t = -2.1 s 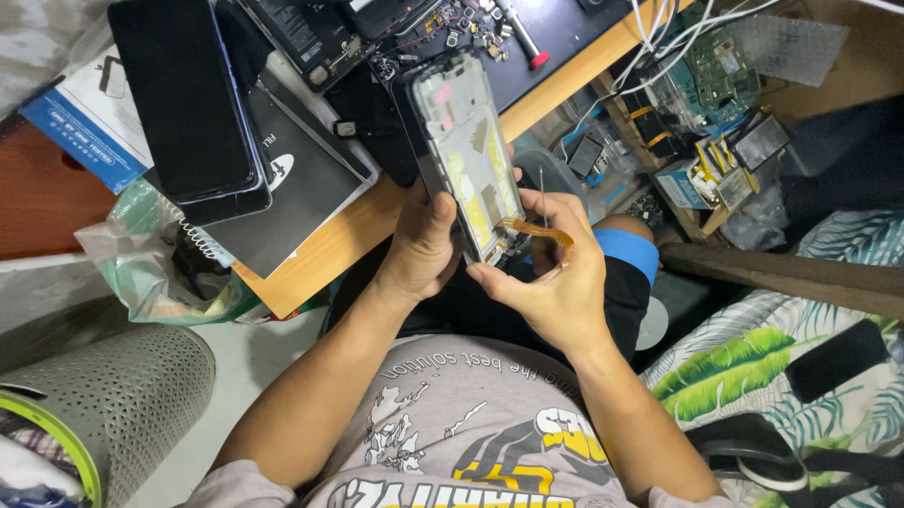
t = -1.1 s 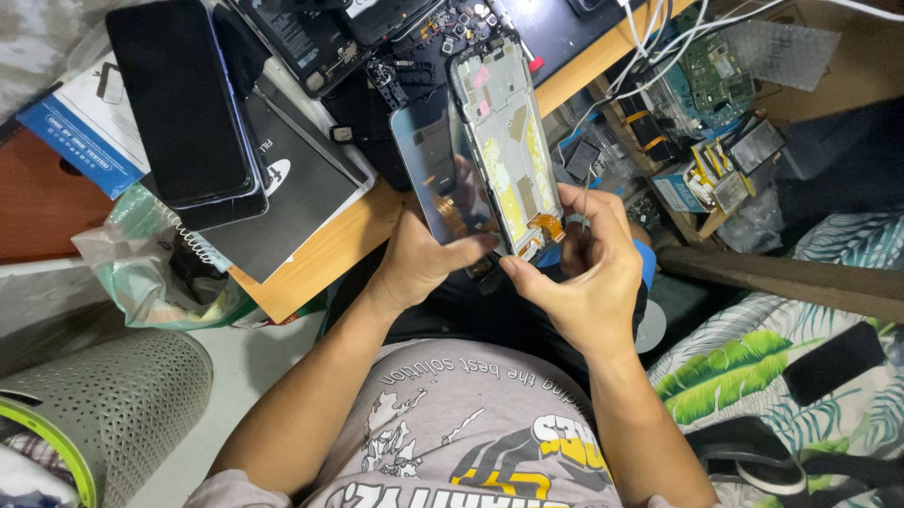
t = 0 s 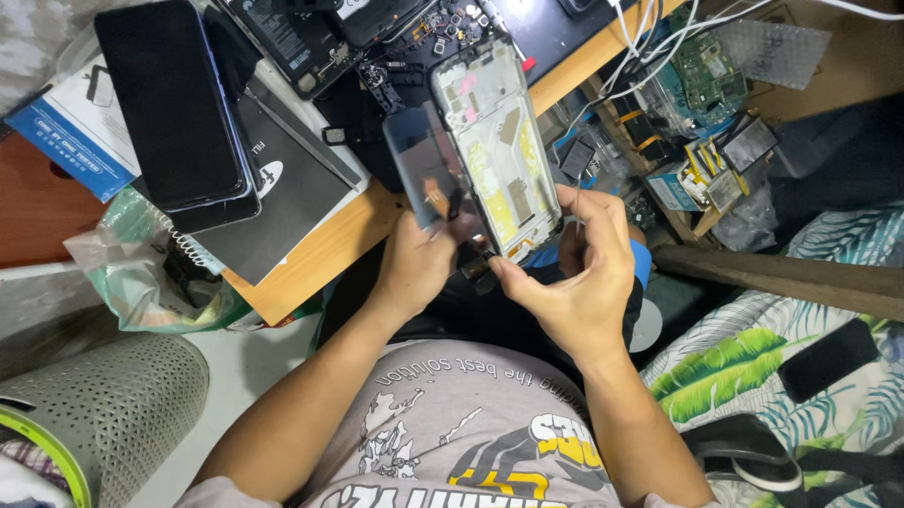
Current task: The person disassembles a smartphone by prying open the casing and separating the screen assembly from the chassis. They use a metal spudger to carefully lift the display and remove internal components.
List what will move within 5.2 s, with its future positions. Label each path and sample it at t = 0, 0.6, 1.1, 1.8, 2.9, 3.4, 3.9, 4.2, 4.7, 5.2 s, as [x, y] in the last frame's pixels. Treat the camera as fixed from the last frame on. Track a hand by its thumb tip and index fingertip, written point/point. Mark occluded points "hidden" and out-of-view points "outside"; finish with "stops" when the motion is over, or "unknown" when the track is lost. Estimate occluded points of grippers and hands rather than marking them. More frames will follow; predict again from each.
phone chassis frame: [497, 152] [528, 142] [501, 153] [520, 167] [508, 173] [506, 161] [509, 158] [497, 155] [488, 169] [502, 164]
phone display panel with flex cable: [427, 176] [412, 177] [398, 178] [436, 179] [427, 178] [431, 168] [432, 161] [427, 165] [427, 168] [415, 171]
thin metal spudger: hidden hidden [561, 195] hidden [633, 222] [597, 233] [596, 231] [596, 260] [556, 295] [585, 218]
left hand: [464, 220]/[468, 215] [430, 202]/[450, 169] [412, 199]/[439, 158] [438, 197]/[455, 177] [432, 194]/[449, 168] [434, 185]/[462, 157] [433, 179]/[463, 152] [431, 174]/[464, 150] [427, 177]/[456, 158] [415, 180]/[449, 153]
right hand: [495, 263]/[552, 193] [513, 236]/[586, 174] [513, 248]/[525, 194] [584, 221]/[522, 222] [588, 219]/[581, 211] [558, 232]/[544, 217] [563, 232]/[547, 218] [541, 254]/[548, 236] [516, 271]/[527, 254] [538, 241]/[529, 203]

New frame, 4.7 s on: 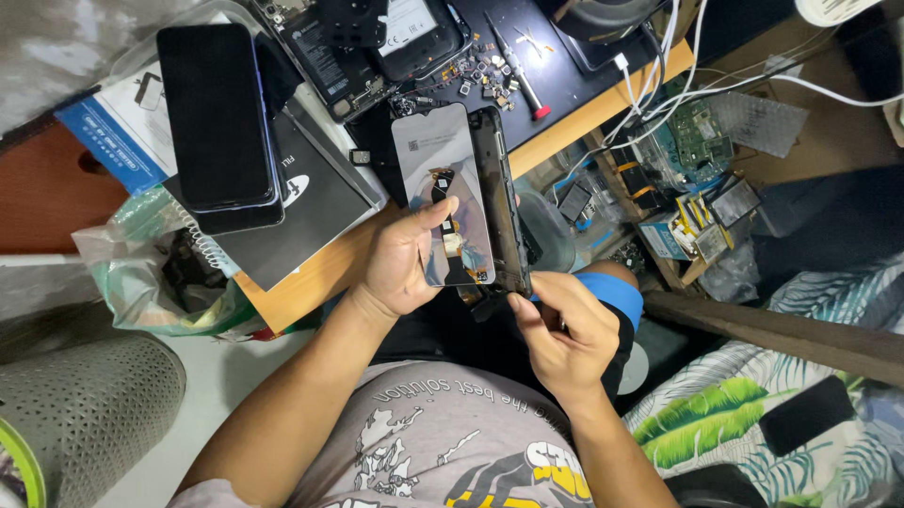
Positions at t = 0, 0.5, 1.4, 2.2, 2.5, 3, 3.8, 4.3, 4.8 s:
phone chassis frame: [500, 200] [511, 197] [545, 194] [597, 215] [581, 217] [567, 218] [534, 238] stops
phone display panel with flex cable: [444, 195] [434, 196] [430, 203] [445, 214] [463, 219] [459, 205] [459, 189] [458, 179] [460, 194]
thin metal spudger: [555, 319] [583, 251] hidden hidden hidden hidden [620, 273] [600, 264] [596, 247]
left hand: [444, 203]/[470, 188] [434, 205]/[464, 183] [434, 206]/[474, 175] [446, 219]/[473, 191] [463, 226]/[492, 208] [481, 224]/[496, 200] [505, 220]/[501, 203] [504, 218]/[500, 202] [498, 206]/[498, 188]
right hand: [519, 295]/[530, 280] [540, 269]/[532, 235] [561, 278]/[518, 251] [565, 269]/[544, 273] [547, 276]/[532, 284] [544, 261]/[527, 275] [584, 259]/[578, 256] [575, 247]/[572, 246] [565, 246]/[560, 241]

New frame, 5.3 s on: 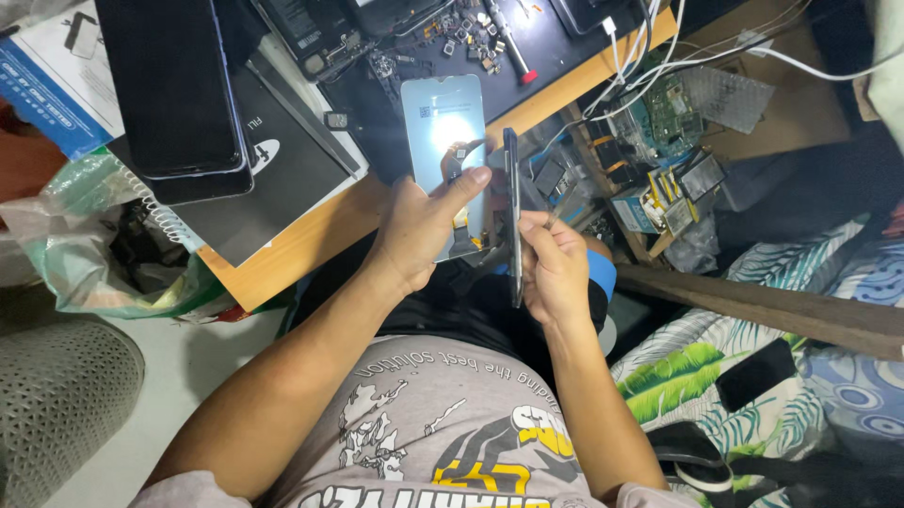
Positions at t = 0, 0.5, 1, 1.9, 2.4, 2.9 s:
phone chassis frame: [513, 216] [521, 219] [523, 214] [533, 225] [528, 226] [519, 261]
thin metal spudger: [555, 214] hidden hidden [608, 262] [583, 265] [563, 267]
left hand: [483, 174]/[487, 150] [488, 176]/[493, 163] [491, 174]/[493, 157] [490, 196]/[480, 175] [490, 195]/[485, 155] [497, 197]/[503, 158]
right hand: [526, 222]/[516, 220] [525, 218]/[502, 210] [527, 216]/[506, 212] [574, 245]/[577, 233] [596, 264]/[548, 271] [568, 303]/[541, 291]

